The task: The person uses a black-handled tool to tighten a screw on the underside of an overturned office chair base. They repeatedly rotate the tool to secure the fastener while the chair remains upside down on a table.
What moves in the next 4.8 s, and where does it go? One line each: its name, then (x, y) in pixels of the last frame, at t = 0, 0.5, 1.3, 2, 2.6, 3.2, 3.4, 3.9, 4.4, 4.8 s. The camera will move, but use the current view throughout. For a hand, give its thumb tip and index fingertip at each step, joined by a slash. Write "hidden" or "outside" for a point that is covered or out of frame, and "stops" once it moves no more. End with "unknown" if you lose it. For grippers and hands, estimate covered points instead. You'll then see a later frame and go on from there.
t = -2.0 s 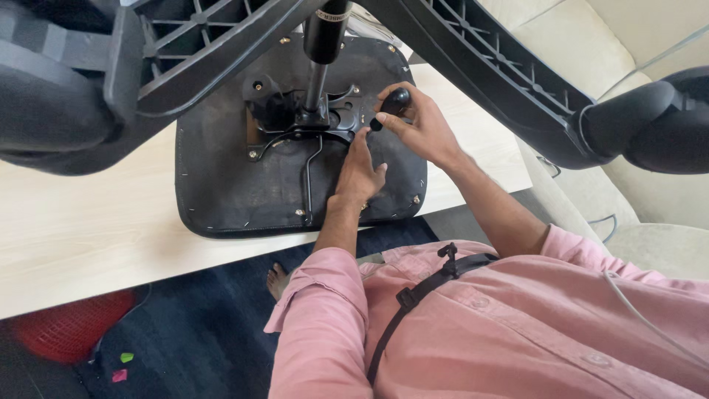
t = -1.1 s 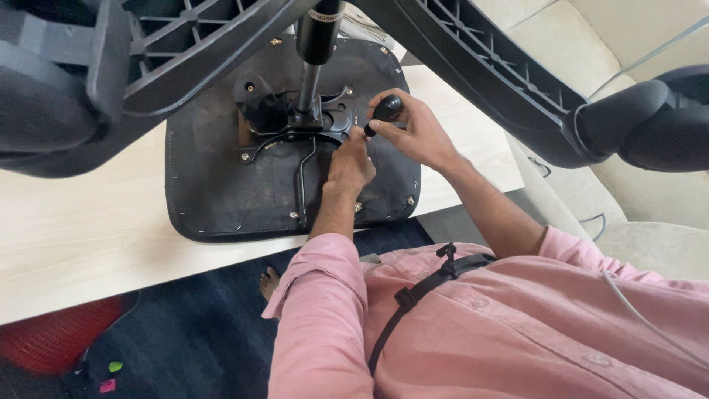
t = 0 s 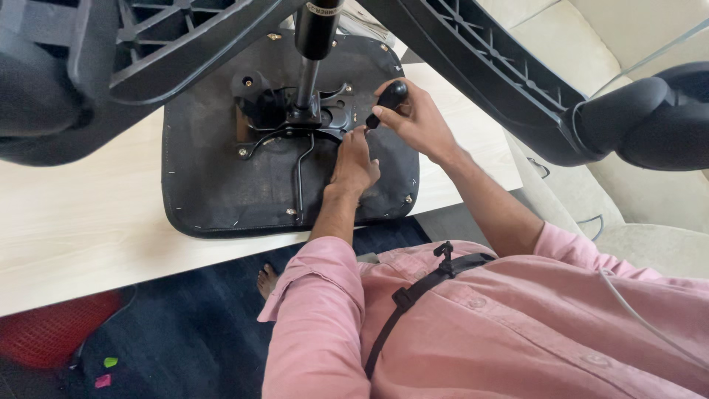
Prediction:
black-handled screwdriver: (383, 110) (381, 109) (383, 108) (374, 110) (369, 112) (369, 110) (370, 108) (365, 115) stops
left hand: (377, 162)/(363, 127) (375, 129)/(372, 117) (384, 119)/(376, 107) (374, 124)/(376, 104) (374, 128)/(368, 112) (373, 123)/(372, 111) (370, 128)/(369, 111) (378, 125)/(369, 111) (380, 125)/(367, 101) (373, 130)/(361, 108)
right hand: (375, 112)/(379, 97) (372, 103)/(373, 88) (391, 94)/(378, 83) (375, 102)/(369, 84) (364, 109)/(365, 90) (364, 108)/(367, 88) (362, 107)/(362, 85) (370, 121)/(363, 94) (363, 117)/(354, 97) (368, 127)/(355, 106)

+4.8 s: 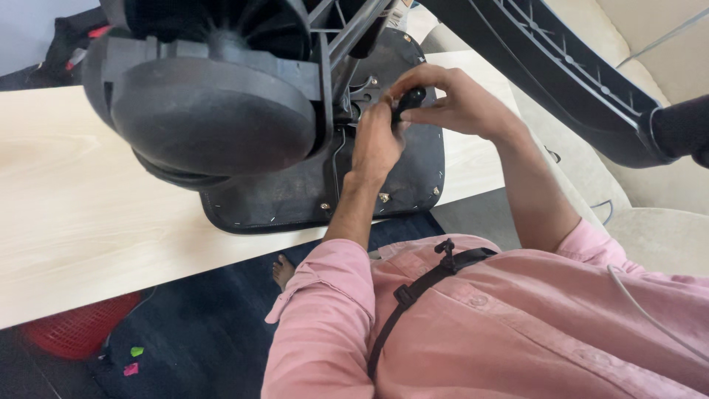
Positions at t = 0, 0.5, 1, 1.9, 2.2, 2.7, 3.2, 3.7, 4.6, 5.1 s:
left hand: (404, 121)/(392, 99) (415, 124)/(403, 102) (407, 111)/(406, 95) (384, 147)/(376, 139) (374, 139)/(376, 140) (378, 145)/(373, 136) (371, 136)/(370, 140) (370, 149)/(372, 148) (402, 123)/(396, 110) (417, 116)/(402, 102)
right hand: (412, 118)/(400, 97) (408, 120)/(400, 96) (408, 106)/(412, 83) (407, 101)/(409, 78) (415, 104)/(416, 80) (423, 103)/(427, 82) (423, 103)/(427, 79) (424, 97)/(429, 76) (413, 108)/(401, 77) (412, 101)/(423, 88)

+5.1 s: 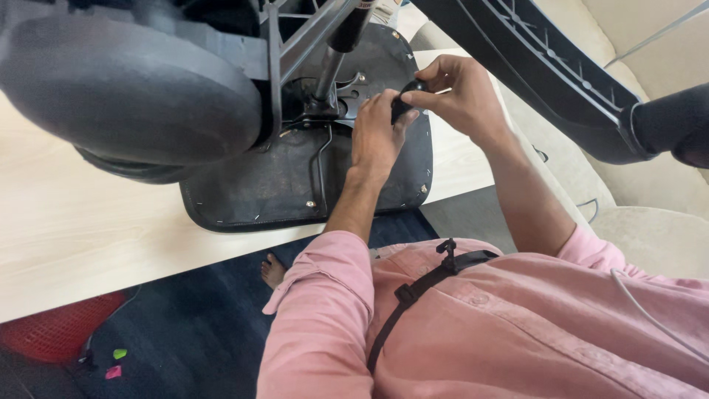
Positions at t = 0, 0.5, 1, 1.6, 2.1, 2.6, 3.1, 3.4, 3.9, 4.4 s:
left hand: (415, 114)/(400, 100) (413, 117)/(400, 109) (410, 117)/(409, 107) (407, 108)/(399, 88) (409, 107)/(386, 105) (413, 110)/(393, 97) (419, 113)/(404, 95) (419, 113)/(394, 100) (423, 110)/(399, 95) (434, 116)/(415, 99)
right hand: (410, 99)/(421, 86) (410, 86)/(416, 78) (412, 83)/(404, 82) (409, 79)/(415, 83) (405, 87)/(407, 68) (410, 90)/(401, 72) (406, 98)/(403, 78) (406, 92)/(407, 75) (414, 90)/(414, 80) (426, 94)/(412, 89)

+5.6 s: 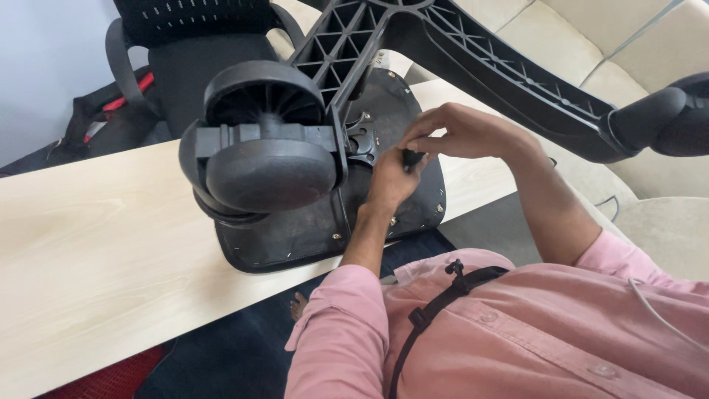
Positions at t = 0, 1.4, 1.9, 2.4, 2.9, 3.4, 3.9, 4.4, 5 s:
black-handled screwdriver: (411, 158) (384, 191) (379, 193) (384, 194) (382, 198) (371, 201) (373, 204) (370, 205) (366, 201)
left hand: (425, 160)/(413, 156) (388, 195)/(385, 180) (394, 204)/(377, 184) (395, 200)/(380, 189) (391, 202)/(383, 186) (383, 199)/(368, 186) (386, 213)/(369, 194) (383, 211)/(366, 191) (372, 207)/(364, 190)
right hand: (412, 146)/(402, 142) (384, 193)/(375, 180) (384, 189)/(391, 175) (391, 208)/(384, 177) (386, 215)/(371, 197) (379, 213)/(366, 198) (374, 214)/(370, 197) (374, 217)/(367, 198) (368, 222)/(359, 199)

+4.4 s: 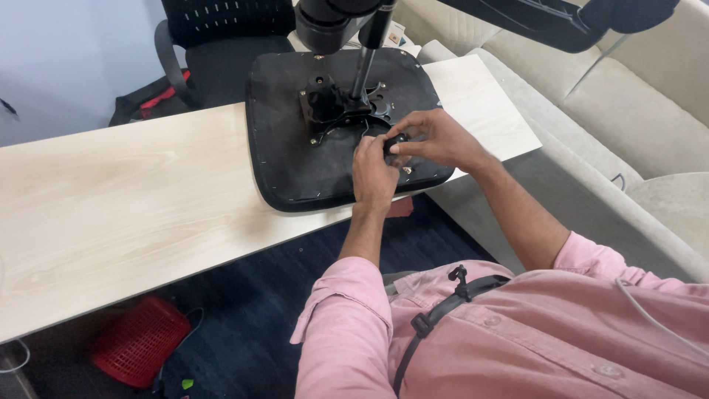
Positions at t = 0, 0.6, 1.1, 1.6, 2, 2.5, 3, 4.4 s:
left hand: (404, 156)/(388, 138) (394, 152)/(386, 137) (402, 155)/(387, 137) (408, 157)/(395, 142) (404, 158)/(389, 140) (404, 156)/(391, 143) (407, 153)/(392, 132) (401, 153)/(382, 117)

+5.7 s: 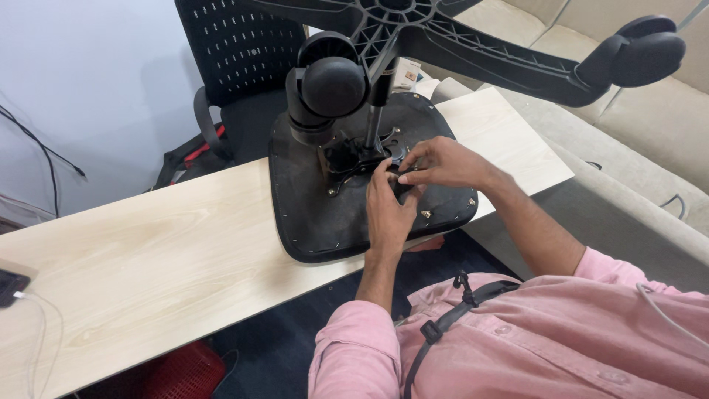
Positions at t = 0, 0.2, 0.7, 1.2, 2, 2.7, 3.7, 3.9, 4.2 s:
black-handled screwdriver: (400, 186) (401, 183) (399, 183) (400, 179) (399, 180) (395, 176) stops
left hand: (421, 190)/(388, 161) (414, 185)/(392, 159) (418, 186)/(386, 156) (410, 187)/(391, 156) (414, 185)/(387, 152) (408, 179)/(385, 152) (412, 180)/(383, 151) (413, 176)/(383, 143) (407, 175)/(382, 145)
right hand: (408, 182)/(406, 171) (406, 188)/(393, 175) (405, 181)/(403, 168) (405, 188)/(397, 171) (403, 181)/(392, 169) (402, 180)/(391, 162) (404, 173)/(403, 159) (404, 171)/(393, 158) (403, 174)/(391, 159)

